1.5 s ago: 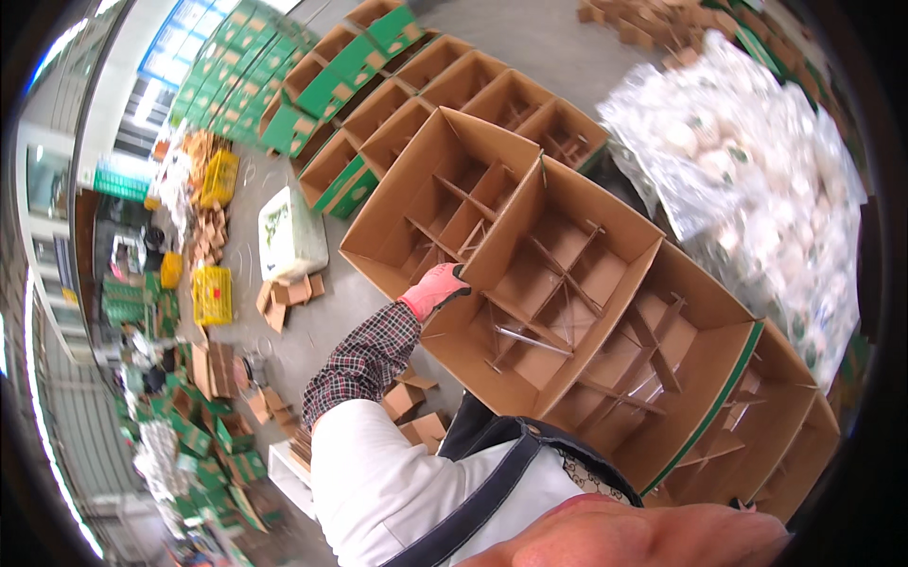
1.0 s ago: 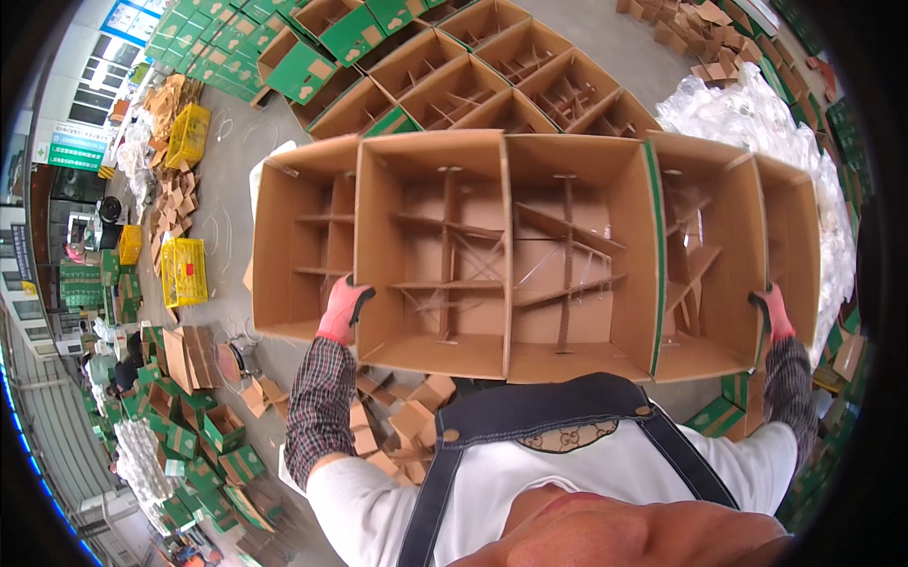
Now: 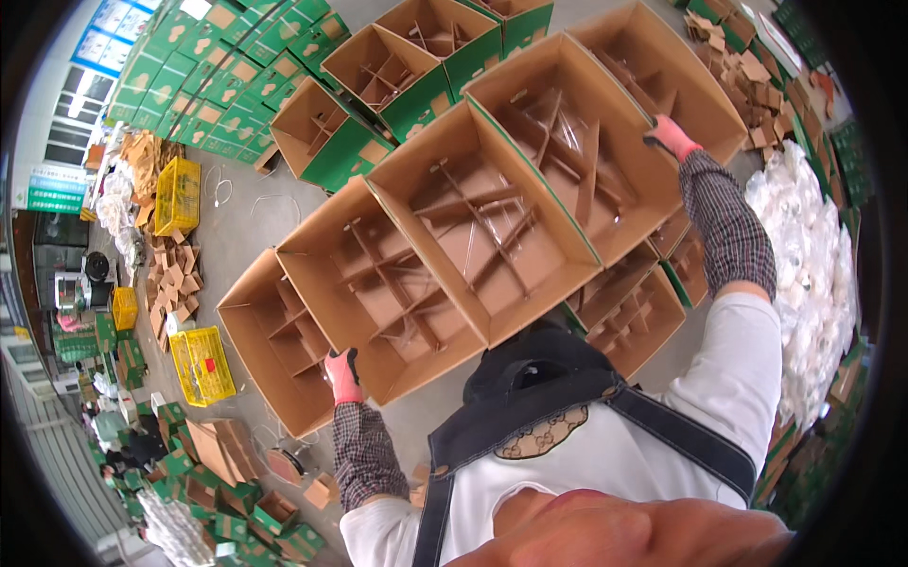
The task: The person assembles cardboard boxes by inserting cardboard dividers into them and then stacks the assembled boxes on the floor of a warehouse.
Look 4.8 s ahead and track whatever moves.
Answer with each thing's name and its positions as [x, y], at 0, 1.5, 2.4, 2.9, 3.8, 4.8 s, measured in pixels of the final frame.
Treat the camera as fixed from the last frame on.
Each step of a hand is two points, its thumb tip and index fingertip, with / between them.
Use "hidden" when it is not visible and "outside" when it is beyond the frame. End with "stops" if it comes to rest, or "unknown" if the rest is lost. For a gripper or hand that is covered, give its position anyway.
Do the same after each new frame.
green cardboard box with dividers: [277, 340] [316, 272] [241, 305] [266, 299] [263, 302] [278, 314]
green cardboard box with dividers: [380, 291] [402, 234] [412, 206] [402, 217] [377, 217] [368, 214]
green cardboard box with dividers: [482, 220] [444, 141] stops
green cardboard box with dividers: [575, 149] [513, 93] stops
green cardboard box with dividers: [664, 78] [582, 51] stops
left hand: [354, 350]/[352, 344] [379, 265]/[376, 271] [260, 315]/[261, 311] [260, 315]/[263, 311] [222, 333]/[228, 326] [289, 344]/[290, 341]
right hand: [645, 136]/[649, 129] [443, 246]/[437, 216] [450, 250]/[452, 252] [445, 252]/[445, 264] [421, 254]/[433, 261] [354, 157]/[350, 152]

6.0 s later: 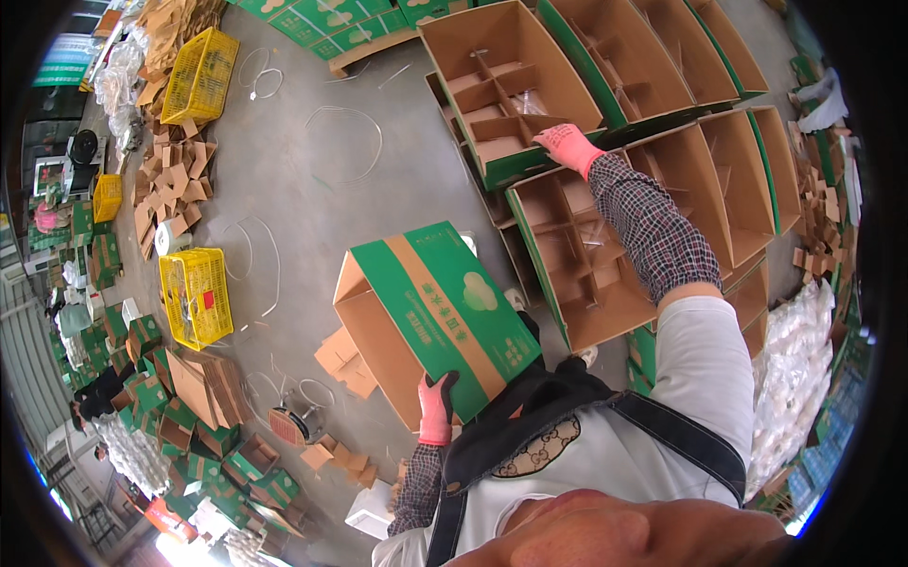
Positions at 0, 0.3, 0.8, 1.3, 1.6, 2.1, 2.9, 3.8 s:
green cardboard box with dividers: [433, 326] [437, 321] [396, 312] [823, 360] [749, 410] [763, 301] [763, 283] [763, 283]
green cardboard box with dividers: [508, 88] [498, 100] [506, 111] [506, 111] [506, 111] [506, 111] hidden hidden
left hand: [453, 373]/[451, 364] [454, 370]/[450, 360] [420, 396]/[400, 369] [757, 457]/[767, 432] [749, 422]/[755, 409] [764, 308]/[770, 308] [662, 371]/[661, 364] [682, 446]/[681, 443]
right hand: [546, 153]/[539, 144] [535, 165]/[532, 164] [572, 362]/[573, 342] [692, 427]/[699, 416] [672, 471]/[673, 462] [575, 478]/[572, 475] [631, 451]/[625, 447] [627, 523]/[623, 520]

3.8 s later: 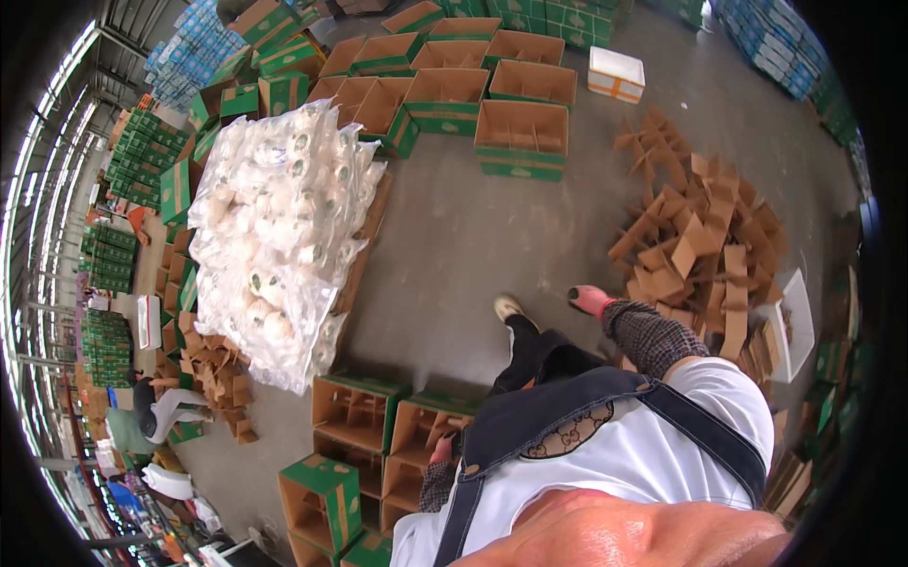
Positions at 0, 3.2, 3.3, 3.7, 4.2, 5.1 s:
left hand: [462, 435]/[462, 431] [536, 472]/[538, 456] [541, 459]/[545, 451] [547, 409]/[549, 405] [496, 313]/[497, 316] [466, 87]/[470, 95]
right hand: [574, 301]/[577, 300] [510, 433]/[505, 435] [517, 389]/[514, 383] [585, 310]/[583, 306] [630, 233]/[635, 235] [525, 58]/[530, 58]

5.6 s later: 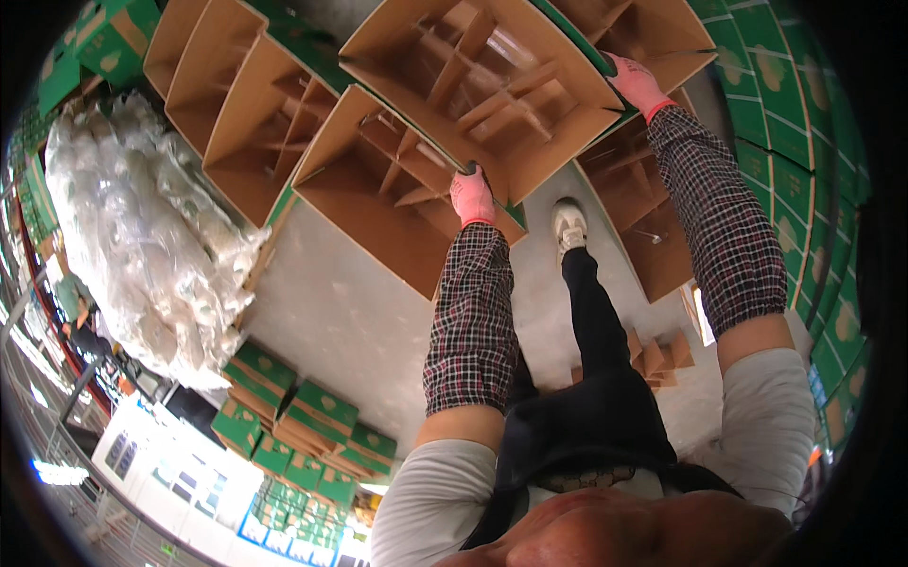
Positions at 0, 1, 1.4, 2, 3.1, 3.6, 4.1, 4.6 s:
green cardboard box with dividers: [386, 187] [364, 421] [389, 475] [388, 401] [428, 550] [400, 553] [372, 540] [355, 513]
green cardboard box with dividers: [482, 88] [438, 379] [414, 419] [413, 359] [369, 537] [341, 535] [329, 524] [319, 499]
green cardboard box with dividers: [638, 35] [519, 242] [492, 309] [511, 307] [311, 443] [298, 464] [301, 476] [295, 460]
green cardboard box with dividers: [638, 206] [638, 206] [638, 206] [603, 252] [244, 405] [246, 444] [252, 467] [255, 453]
left hand: [476, 160]/[475, 173] [417, 426]/[411, 420] [420, 466]/[415, 462] [434, 385]/[428, 381] [423, 524]/[420, 522] [383, 524]/[383, 523] [366, 516]/[367, 516] [350, 492]/[352, 490]
right hand: [599, 77]/[599, 53] [518, 348]/[515, 329] [635, 356]/[653, 328] [568, 309]/[571, 292] [301, 457]/[292, 447] [273, 465]/[269, 459] [274, 474]/[270, 471] [281, 458]/[270, 453]

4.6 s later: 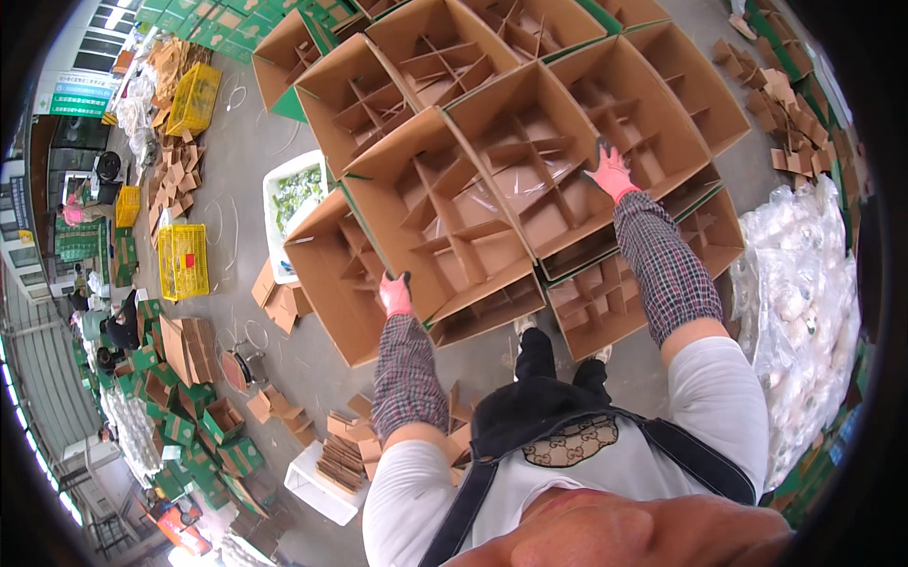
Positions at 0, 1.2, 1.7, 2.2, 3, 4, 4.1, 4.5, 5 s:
green cardboard box with dividers: [335, 276] [791, 236] [784, 242] [748, 216] [751, 233] [751, 233] [751, 233] [748, 227] [736, 223]
green cardboard box with dividers: [437, 213] hidden [474, 227] stops
green cardboard box with dividers: [529, 156] hidden [560, 166] stops
green cardboard box with dividers: [629, 113] hidden [645, 130] stops
left hand: [405, 271]/[399, 267] [695, 383]/[732, 348] [745, 240]/[750, 236] [683, 326]/[684, 302] [558, 332]/[551, 330] [670, 304]/[664, 298] [690, 292]/[684, 293] [697, 273]/[685, 276] [694, 264]/[682, 266]
right hand: [583, 168]/[599, 139] [776, 329]/[763, 305] [730, 330]/[721, 324] [733, 281]/[721, 273] [713, 373]/[709, 372] [740, 290]/[742, 288] [748, 282]/[747, 277] [746, 246]/[746, 239] [742, 227]/[742, 227]

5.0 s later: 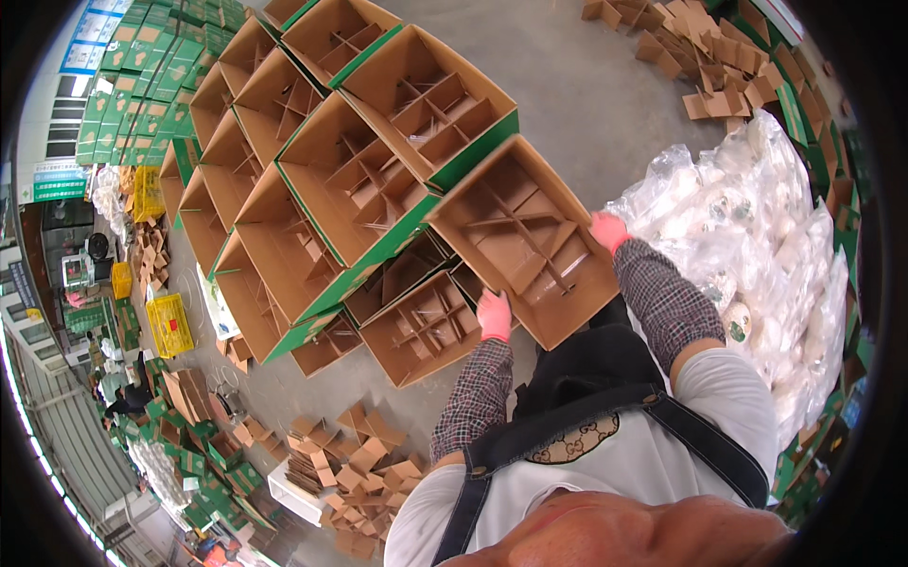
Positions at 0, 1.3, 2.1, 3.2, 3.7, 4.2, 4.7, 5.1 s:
green cardboard box with dividers: [525, 238] [507, 258] [483, 275] [490, 279] [483, 274] [511, 247] [503, 258] [496, 271]
left hand: [501, 287]/[489, 291] [469, 329]/[463, 333] [440, 336]/[434, 337] [451, 337]/[444, 340] [447, 309]/[429, 303] [477, 335]/[469, 334] [500, 338]/[476, 346] [492, 351]/[475, 363]
right hand: [590, 223]/[594, 221] [524, 185]/[516, 168] [476, 114]/[481, 107] [581, 265]/[575, 257] [560, 277]/[552, 283] [641, 257]/[643, 260] [641, 218]/[645, 217] [636, 161]/[638, 160]

